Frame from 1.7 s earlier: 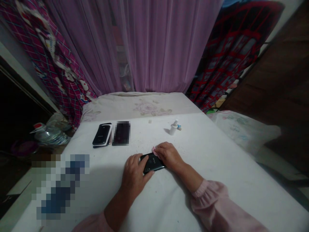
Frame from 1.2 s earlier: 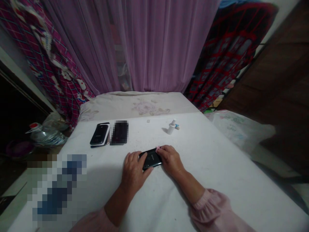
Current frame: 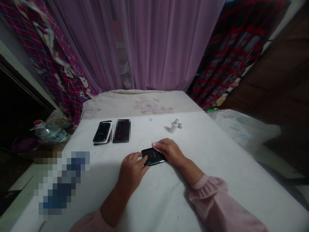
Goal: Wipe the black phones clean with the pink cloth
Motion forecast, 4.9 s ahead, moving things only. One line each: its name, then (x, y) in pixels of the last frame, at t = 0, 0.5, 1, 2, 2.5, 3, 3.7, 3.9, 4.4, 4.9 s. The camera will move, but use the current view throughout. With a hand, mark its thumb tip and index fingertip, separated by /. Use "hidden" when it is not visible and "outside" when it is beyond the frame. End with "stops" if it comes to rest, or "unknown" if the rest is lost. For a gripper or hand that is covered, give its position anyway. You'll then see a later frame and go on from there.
black phone: (156, 156) (166, 151) (159, 154) (160, 155) (154, 155) (150, 159) (153, 159) (152, 160) (148, 154) (143, 156)
pink cloth: (155, 144) (146, 148) (168, 141) (174, 159) (167, 156) (153, 148) (160, 150) (153, 146) (168, 150) (145, 147)
left hand: (146, 164)/(148, 157) (147, 163)/(148, 157) (147, 164)/(148, 156) (146, 159)/(148, 152) (150, 161)/(148, 152) (155, 170)/(148, 152) (153, 171)/(150, 153) (152, 170)/(150, 152) (145, 162)/(141, 148) (143, 160)/(140, 148)
right hand: (156, 147)/(153, 147) (146, 149)/(144, 150) (169, 142)/(166, 142) (175, 158)/(170, 156) (168, 156)/(163, 157) (153, 145)/(150, 146) (160, 146)/(157, 149) (153, 142)/(151, 144) (170, 149)/(166, 148) (145, 149)/(143, 149)

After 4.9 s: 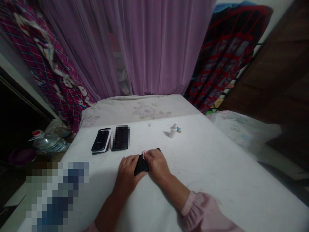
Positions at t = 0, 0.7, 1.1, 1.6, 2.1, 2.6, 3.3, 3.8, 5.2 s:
black phone: (142, 164) (143, 166) (149, 162) (150, 161) (146, 161) (151, 159) (152, 158) (157, 154) (153, 159)
pink cloth: (144, 155) (141, 158) (156, 148) (159, 148) (145, 151) (158, 150) (163, 150) (138, 153) (167, 149)
left hand: (143, 169)/(140, 155) (136, 175)/(137, 155) (136, 174)/(136, 153) (137, 174)/(137, 153) (137, 170)/(135, 156) stops
right hand: (144, 156)/(143, 157) (141, 158)/(141, 158) (155, 149)/(154, 151) (159, 147)/(158, 149) (145, 152)/(145, 154) (158, 149)/(157, 150) (161, 151)/(159, 150) (138, 157)/(137, 155) (168, 150)/(165, 147)

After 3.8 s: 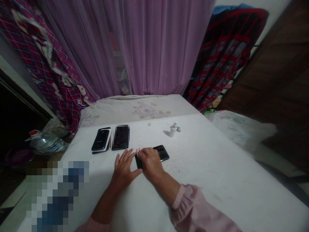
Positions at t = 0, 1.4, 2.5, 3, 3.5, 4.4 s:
black phone: (157, 153) (152, 158) (155, 160) (161, 156) (159, 156) (157, 158)
pink cloth: (139, 152) (167, 147) (166, 146) (141, 152) (152, 153) (175, 154)
left hand: (138, 168)/(136, 153) (138, 169)/(136, 154) (140, 169)/(138, 155) (141, 170)/(138, 155) (142, 170)/(139, 155) (145, 168)/(144, 155)
right hand: (138, 156)/(137, 154) (168, 149)/(165, 146) (167, 148)/(164, 147) (140, 154)/(139, 153) unknown

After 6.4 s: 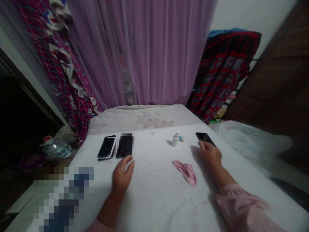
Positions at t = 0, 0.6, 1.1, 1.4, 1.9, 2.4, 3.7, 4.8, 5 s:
pink cloth: (186, 171) (178, 164) (179, 162) (179, 161) (180, 164) (169, 164) (171, 156) (176, 156) (179, 154)
black phone with glossy gray-green back: (125, 145) (126, 144) (114, 143) (122, 156) (155, 170) (157, 170) (151, 167) (160, 166) (162, 166)
left hand: (133, 161)/(132, 157) (129, 154)/(123, 149) (107, 144)/(107, 144) (107, 154)/(111, 155) (141, 166)/(144, 169) (154, 183)/(148, 165) (139, 165)/(141, 166) (150, 176)/(154, 170) (152, 178)/(157, 171)
right hand: (199, 143)/(198, 144) (180, 165)/(177, 163) (181, 164)/(177, 160) (183, 165)/(177, 160) (182, 167)/(178, 164) (176, 151)/(170, 149) (174, 154)/(171, 152) (179, 155)/(176, 151) (181, 158)/(179, 150)

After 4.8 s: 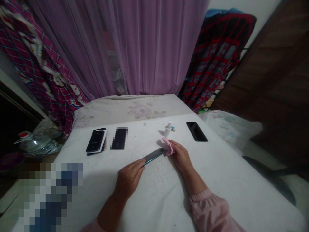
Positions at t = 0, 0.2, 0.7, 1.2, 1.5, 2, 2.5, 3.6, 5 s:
pink cloth: (168, 146) (171, 144) (172, 143) (162, 146) (160, 146) (148, 154) (157, 146) (156, 148) (164, 148)
black phone with glossy gray-green back: (153, 157) (154, 157) (154, 158) (154, 159) (152, 162) (148, 164) (151, 162) (150, 162) (143, 151)
left hand: (143, 167)/(147, 161) (145, 168)/(150, 162) (147, 170)/(152, 165) (151, 173)/(154, 169) (149, 172)/(142, 156) (147, 173)/(141, 158) (147, 173)/(141, 158) (146, 172)/(141, 158) (131, 153)/(131, 155)
right hand: (170, 145)/(168, 141) (172, 148)/(170, 140) (173, 144)/(174, 140) (167, 151)/(162, 146) (163, 152)/(158, 146) (148, 164)/(144, 155) (158, 155)/(156, 146) (157, 157)/(154, 148) (168, 150)/(163, 146)

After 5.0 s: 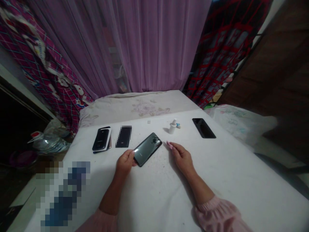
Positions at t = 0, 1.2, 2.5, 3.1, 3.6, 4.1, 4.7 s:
pink cloth: (169, 145) (169, 146) (154, 157) (154, 158) (164, 148) (162, 143) (150, 150)
black phone with glossy gray-green back: (147, 149) (152, 146) (157, 154) (157, 154) (154, 154) (153, 154) (157, 153)
left hand: (136, 151)/(136, 153) (141, 157)/(142, 156) (151, 165)/(147, 150) (150, 165)/(146, 150) (149, 164)/(147, 150) (149, 164)/(146, 150) (148, 165)/(145, 148)
right hand: (173, 148)/(168, 144) (173, 149)/(168, 144) (158, 173)/(152, 159) (158, 174)/(152, 160) (165, 159)/(162, 148) (163, 151)/(161, 143) (151, 160)/(148, 150)

